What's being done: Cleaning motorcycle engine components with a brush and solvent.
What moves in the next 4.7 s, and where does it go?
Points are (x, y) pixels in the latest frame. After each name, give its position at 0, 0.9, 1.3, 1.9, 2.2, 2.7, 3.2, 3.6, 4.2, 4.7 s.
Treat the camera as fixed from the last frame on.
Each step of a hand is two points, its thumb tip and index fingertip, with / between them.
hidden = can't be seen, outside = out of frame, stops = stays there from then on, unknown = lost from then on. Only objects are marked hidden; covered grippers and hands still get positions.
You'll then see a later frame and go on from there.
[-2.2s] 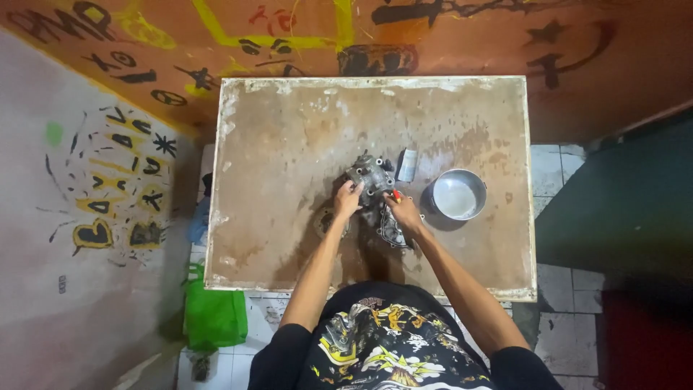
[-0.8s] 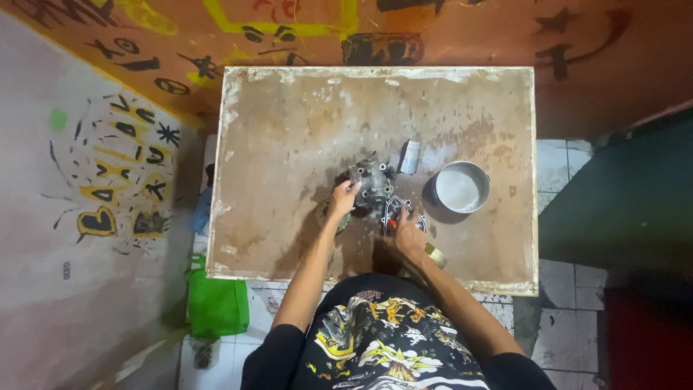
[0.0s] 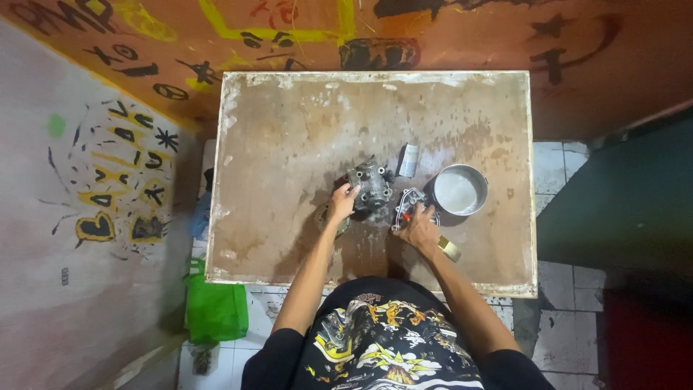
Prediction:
paintbrush with red-tipped wooden handle: (432, 237) (450, 204) (476, 196) (472, 191) (472, 191) (480, 189) (421, 192) (406, 194) (412, 187) (401, 188)
left hand: (359, 187)/(355, 184) (361, 192)/(359, 191) (363, 199)/(362, 201) stops
right hand: (391, 232)/(423, 201) (446, 204)/(449, 206) (490, 190)/(488, 192) (472, 189)/(478, 189) (473, 189)/(476, 190) (497, 190)/(483, 195) (422, 190)/(418, 196) (401, 198)/(402, 197) (407, 190)/(407, 193) (396, 193)/(398, 196)

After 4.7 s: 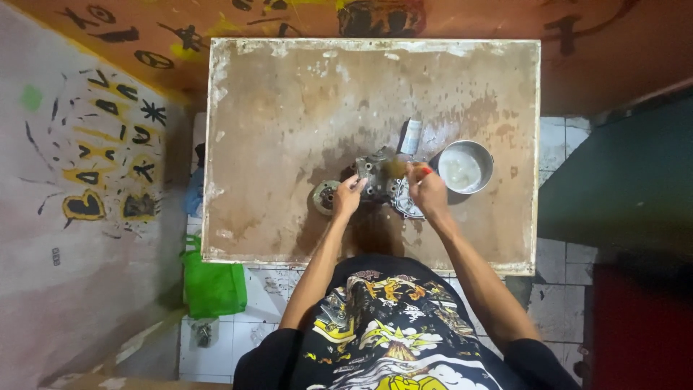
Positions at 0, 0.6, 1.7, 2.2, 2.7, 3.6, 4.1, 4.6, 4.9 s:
paintbrush with red-tipped wooden handle: (406, 169) (404, 164) (390, 177) (390, 176) (390, 179) (394, 174) (392, 175) (387, 177) (395, 158)
right hand: (401, 174)/(403, 177) (402, 171)/(405, 170) (396, 178)/(398, 172) (395, 176)/(398, 174) (396, 179)/(396, 174) (400, 175)/(402, 174) (399, 176)/(400, 175) (393, 177)/(394, 174) (394, 170)/(392, 166)

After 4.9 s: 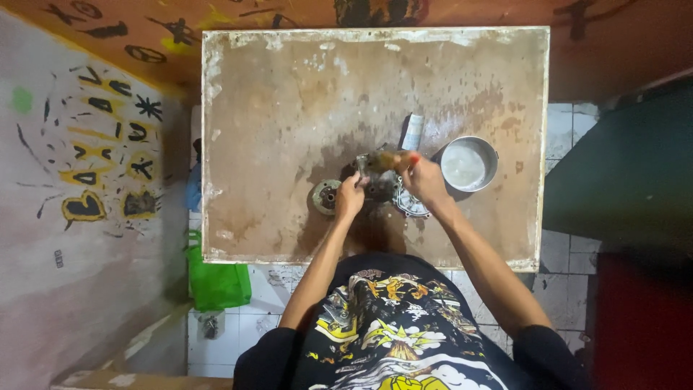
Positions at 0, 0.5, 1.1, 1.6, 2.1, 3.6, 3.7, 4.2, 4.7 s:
paintbrush with red-tipped wooden handle: (395, 160) (400, 141) (397, 152) (396, 160) (391, 172) (421, 168) (398, 180) (401, 177) (394, 184)
right hand: (395, 173)/(392, 168) (394, 149)/(396, 149) (392, 154)/(390, 145) (393, 161)/(389, 149) (398, 178)/(390, 164) (419, 173)/(420, 168) (406, 181)/(404, 176) (406, 182)/(405, 171) (402, 190)/(399, 175)

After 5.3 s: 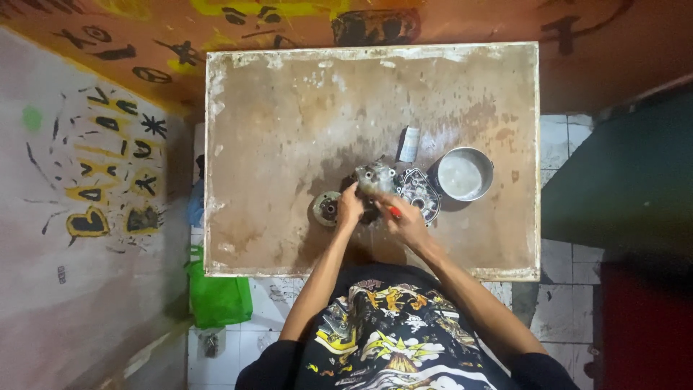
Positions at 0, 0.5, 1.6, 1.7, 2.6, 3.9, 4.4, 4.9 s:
paintbrush with red-tipped wooden handle: (380, 200) (391, 195) (403, 167) (409, 164) (400, 174) (383, 175) (380, 179) (377, 181)
left hand: (364, 193)/(362, 182) (366, 188)/(364, 182) (363, 186)/(361, 182) (361, 185)/(360, 180) (381, 199)/(354, 167) (379, 201)/(352, 175) stops
right hand: (386, 205)/(383, 195) (396, 200)/(392, 189) (402, 163)/(402, 162) (410, 161)/(408, 159) (398, 173)/(401, 171) (388, 175)/(384, 173) (384, 178)/(380, 173) (383, 182)/(376, 174)

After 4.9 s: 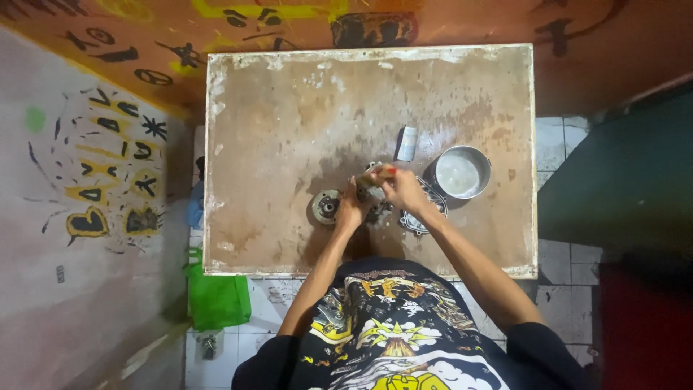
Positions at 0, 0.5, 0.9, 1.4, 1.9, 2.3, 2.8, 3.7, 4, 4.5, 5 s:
paintbrush with red-tipped wooden handle: (376, 177) (383, 178) (389, 177) (385, 175) (373, 176) (403, 161) (395, 159) (385, 174) (402, 162) (389, 165) (378, 167)
right hand: (382, 177)/(375, 170) (388, 182)/(385, 176) (399, 180)/(389, 165) (391, 170)/(383, 162) (382, 175)/(377, 165) (403, 160)/(400, 155) (392, 164)/(389, 161) (388, 183)/(379, 171) (401, 163)/(398, 159) (388, 169)/(385, 162) (380, 175)/(375, 171)

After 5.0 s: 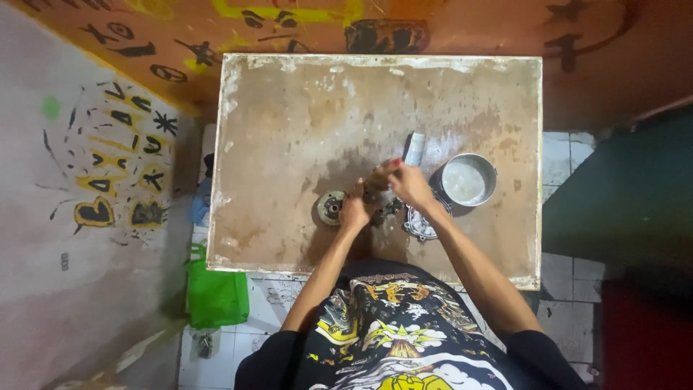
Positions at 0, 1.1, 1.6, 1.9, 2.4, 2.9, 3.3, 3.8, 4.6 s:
paintbrush with red-tipped wooden handle: (384, 172) (409, 195) (418, 198) (392, 215) (398, 212) (393, 213) (389, 223) (385, 221) (415, 195)
left hand: (377, 203)/(357, 178) (378, 212)/(362, 175) (382, 212)/(360, 176) (370, 213)/(359, 177) (373, 215)/(359, 178) (370, 215)/(358, 178) (368, 213)/(358, 179) (367, 217)/(357, 179) (378, 216)/(358, 180)
right hand: (386, 180)/(382, 177) (403, 206)/(396, 199) (408, 208)/(406, 198) (403, 229)/(393, 211) (403, 222)/(395, 211) (401, 227)/(389, 215) (400, 230)/(390, 214) (396, 225)/(386, 212) (409, 202)/(406, 196)

